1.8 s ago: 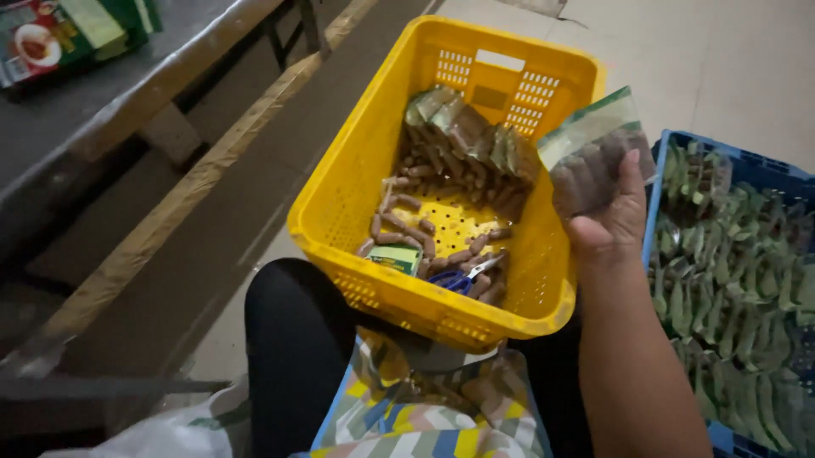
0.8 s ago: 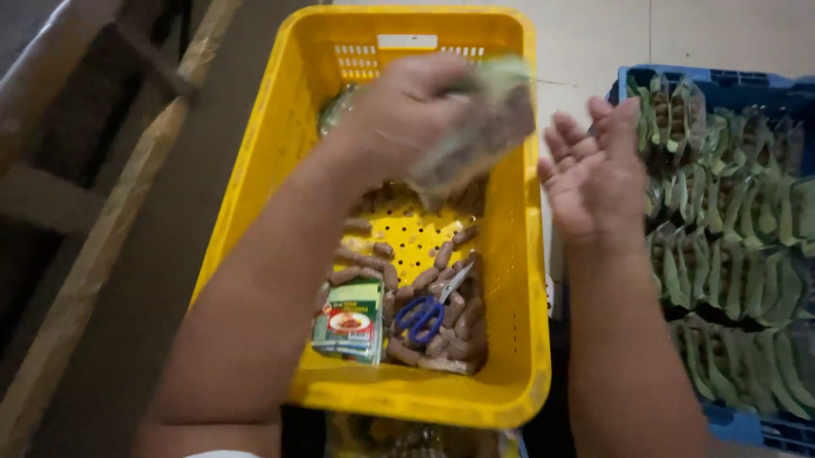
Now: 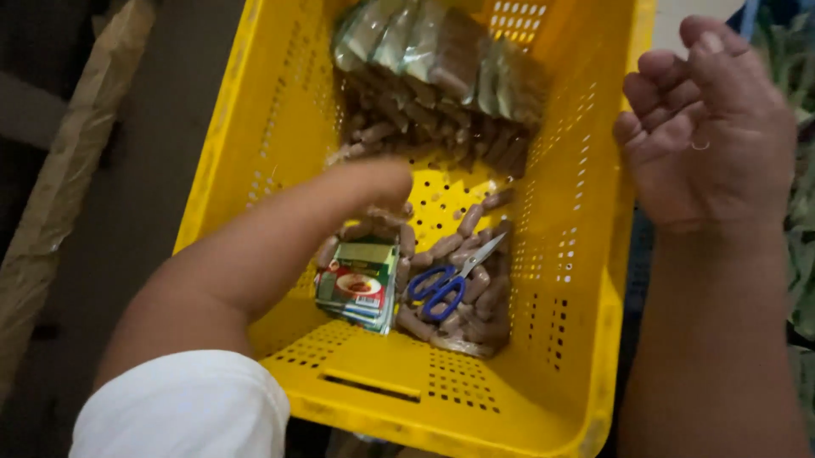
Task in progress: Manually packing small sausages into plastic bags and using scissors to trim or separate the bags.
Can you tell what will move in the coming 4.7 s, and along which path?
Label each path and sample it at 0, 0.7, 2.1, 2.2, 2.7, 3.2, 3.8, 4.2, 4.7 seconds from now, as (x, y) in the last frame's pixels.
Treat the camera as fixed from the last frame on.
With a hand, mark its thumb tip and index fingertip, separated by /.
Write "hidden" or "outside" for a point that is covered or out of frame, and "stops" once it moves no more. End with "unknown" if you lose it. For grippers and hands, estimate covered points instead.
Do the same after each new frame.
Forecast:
clear plastic bag with green label: (359, 277) (403, 220) (550, 118) (550, 114) (545, 111) (562, 113) (534, 108) (550, 114) (583, 79)
small brown sausage: hidden hidden hidden hidden (392, 109) (519, 108) (505, 113) (506, 131) (559, 123)
left hand: (407, 219)/(388, 214) (404, 204)/(393, 207) (445, 105)/(436, 113) (392, 132)/(394, 135) (397, 124)/(381, 123) (501, 123)/(493, 106) (470, 129)/(472, 133) (464, 128)/(452, 140) (420, 64)/(385, 50)
right hand: (707, 50)/(685, 39) (535, 99)/(515, 102) (571, 80)/(566, 77) (589, 85)/(563, 72) (573, 94)/(548, 56) (556, 91)/(540, 54) (593, 75)/(580, 30) (528, 106)/(507, 93) (626, 66)/(574, 62)

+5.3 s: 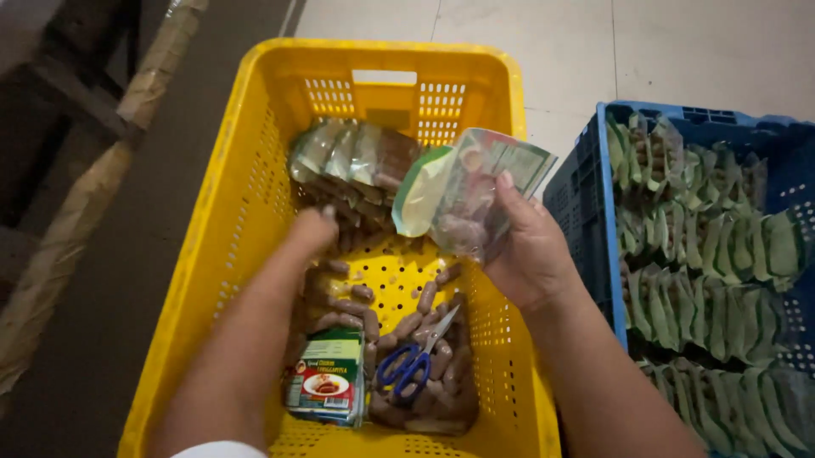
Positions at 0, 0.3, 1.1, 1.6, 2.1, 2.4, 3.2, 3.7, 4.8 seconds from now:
clear plastic bag with green label: (471, 193) (474, 194) (496, 199) (488, 188) (471, 192) (463, 199) (499, 204) (484, 196) (477, 223)
small brown sausage: (460, 234) (460, 238) (499, 248) (478, 235) (461, 237) (456, 243) (496, 257) (474, 247) hidden
small brown sausage: hidden (349, 137) (402, 162) hidden hidden hidden hidden hidden hidden
small brown sausage: hidden hidden hidden hidden hidden (354, 153) (439, 180) hidden hidden
left hand: (335, 215)/(328, 230) (343, 156)/(359, 131) (441, 186)/(419, 178) (312, 214)/(315, 218) (321, 235)/(321, 244) (380, 174)/(365, 151) (425, 181)/(412, 174) (343, 243)/(332, 241) (458, 218)/(444, 201)
right hand: (501, 175)/(469, 164) (506, 173)/(474, 180) (499, 195)/(487, 183) (540, 168)/(492, 155) (530, 168)/(471, 158) (515, 173)/(460, 167) (493, 194)/(489, 183) (552, 166)/(486, 155) (473, 193)/(459, 193)

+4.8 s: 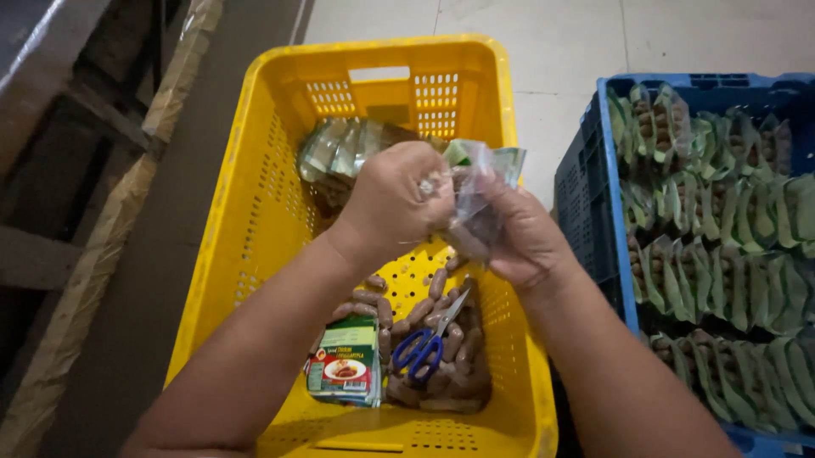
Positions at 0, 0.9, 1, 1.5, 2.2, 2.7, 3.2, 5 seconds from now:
clear plastic bag with green label: (479, 197) (474, 180) (471, 185) (470, 174) (469, 168) (454, 197) (469, 258) (527, 207)
small brown sausage: hidden hidden hidden (480, 225) (471, 220) (456, 241) hidden (512, 235)
small brown sausage: (428, 187) (384, 138) (401, 147) hidden hidden hidden hidden hidden
small brown sausage: hidden hidden hidden hidden (349, 201) (377, 175) (415, 243) hidden
left hand: (460, 194)/(446, 179) (415, 137)/(413, 146) (433, 148)/(422, 140) (354, 192)/(368, 185) (357, 204)/(352, 193) (376, 187)/(361, 149) (450, 236)/(438, 242) outside
right hand: (473, 168)/(460, 170) (526, 142)/(457, 139) (536, 142)/(454, 141) (540, 141)/(486, 134) (549, 138)/(478, 135) (556, 140)/(459, 148) (476, 208)/(446, 200) (594, 160)/(573, 202)

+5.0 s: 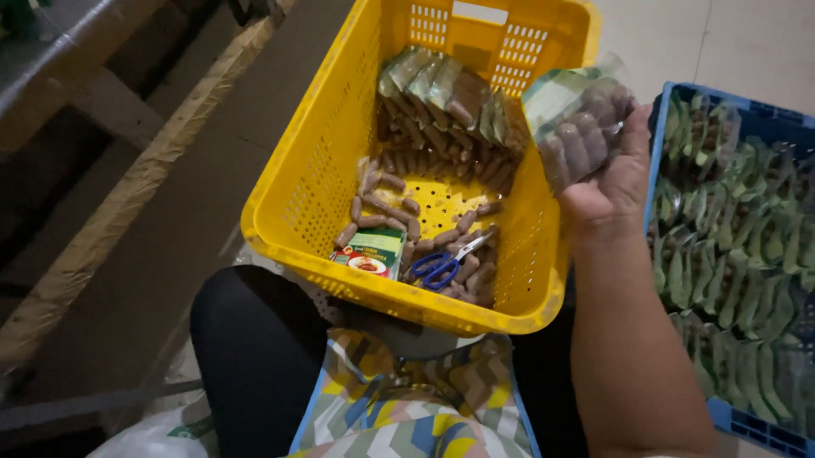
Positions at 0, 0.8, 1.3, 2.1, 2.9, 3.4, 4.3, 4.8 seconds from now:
clear plastic bag with green label: (581, 125) (537, 152) (523, 142) (499, 78) (476, 102) stops
blue-handled scissors: (448, 263) (448, 263) (448, 263) (448, 263) (448, 263) (448, 263) (441, 136) (415, 86)
string of linked sausages: hidden hidden hidden hidden hidden hidden (471, 206) (476, 252)
small brown sausage: (555, 162) (521, 193) (510, 190) hidden hidden hidden hidden hidden
left hand: (93, 354)/(80, 333) (518, 127)/(526, 102) (530, 70)/(525, 84) (505, 77)/(502, 84) (407, 198)/(402, 192) (422, 235)/(418, 230) (425, 158)/(440, 145) (412, 118)/(419, 93)
right hand: (645, 104)/(615, 141) (605, 110)/(565, 118) (583, 113)/(547, 115) (659, 83)/(644, 94) (591, 91)/(583, 84) (570, 88)/(565, 84) (562, 102)/(560, 94) (478, 217)/(495, 210)

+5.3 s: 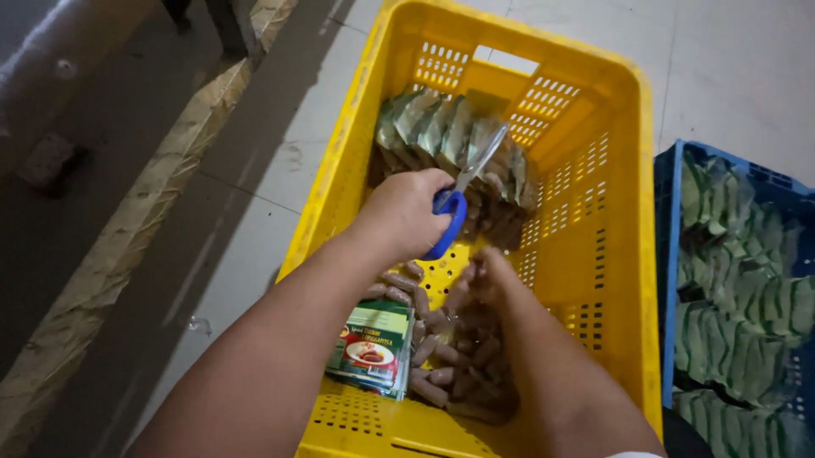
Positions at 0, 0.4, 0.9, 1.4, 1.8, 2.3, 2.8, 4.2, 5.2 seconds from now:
blue-handled scissors: (461, 187) (438, 183) (444, 186) (491, 248) (489, 243) (488, 250) (484, 242) (474, 218) (480, 252)
string of linked sausages: (462, 290) (479, 270) (585, 312) (518, 258) (517, 264) (517, 266) (522, 266) (518, 278) (524, 294)
left hand: (447, 218)/(451, 188) (429, 208)/(431, 180) (448, 219)/(449, 181) (470, 273)/(481, 237) (468, 271)/(483, 233) (470, 278)/(482, 248) (462, 281)/(480, 245) (457, 270)/(472, 228) (456, 286)/(476, 250)
right hand: (470, 256)/(470, 265) (506, 176)/(499, 191) (603, 193)/(604, 173) (552, 223)/(559, 191) (550, 226)/(554, 192) (535, 240)/(533, 219) (552, 223)/(556, 215) (542, 230)/(536, 217) (531, 237)/(538, 244)

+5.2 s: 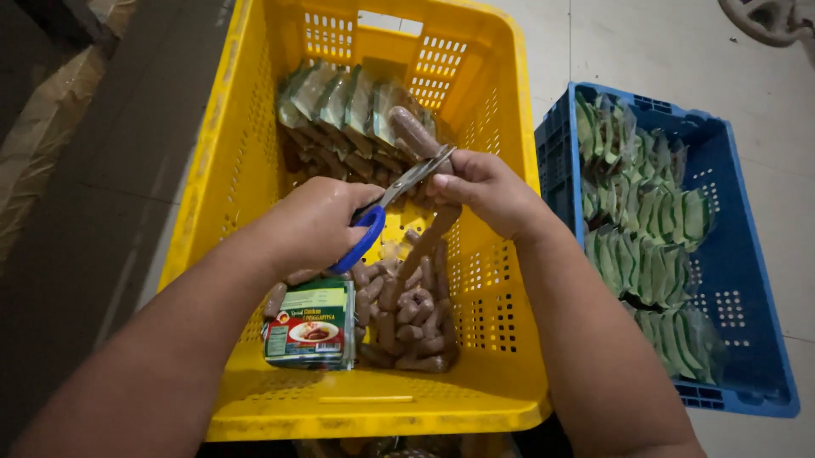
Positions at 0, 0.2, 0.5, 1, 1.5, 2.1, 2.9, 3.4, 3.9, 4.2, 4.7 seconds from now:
blue-handled scissors: (383, 204) (377, 200) (386, 217) (391, 215) (357, 165) (372, 196) (369, 196) (398, 218) (385, 203) (369, 180) (364, 208)
string of linked sausages: (430, 235) (431, 233) (430, 232) (432, 233) (448, 224) (448, 232) (444, 232) (441, 230) (439, 222) (440, 228) (440, 229)
left hand: (364, 239)/(382, 203) (357, 233)/(372, 204) (362, 249)/(373, 212) (372, 246)/(389, 218) (359, 208)/(371, 168) (359, 228)/(377, 187) (355, 237)/(373, 194) (375, 248)/(382, 215) (371, 235)/(382, 207) (354, 218)/(370, 178) (353, 238)/(372, 203)
right hand: (425, 180)/(434, 185) (447, 159)/(440, 150) (455, 147)/(451, 137) (473, 131)/(447, 126) (458, 155)/(457, 160) (453, 154)/(453, 167) (455, 151)/(447, 161) (455, 141)/(439, 137) (428, 172)/(418, 162) (438, 193)/(425, 178) (438, 183)/(441, 141)

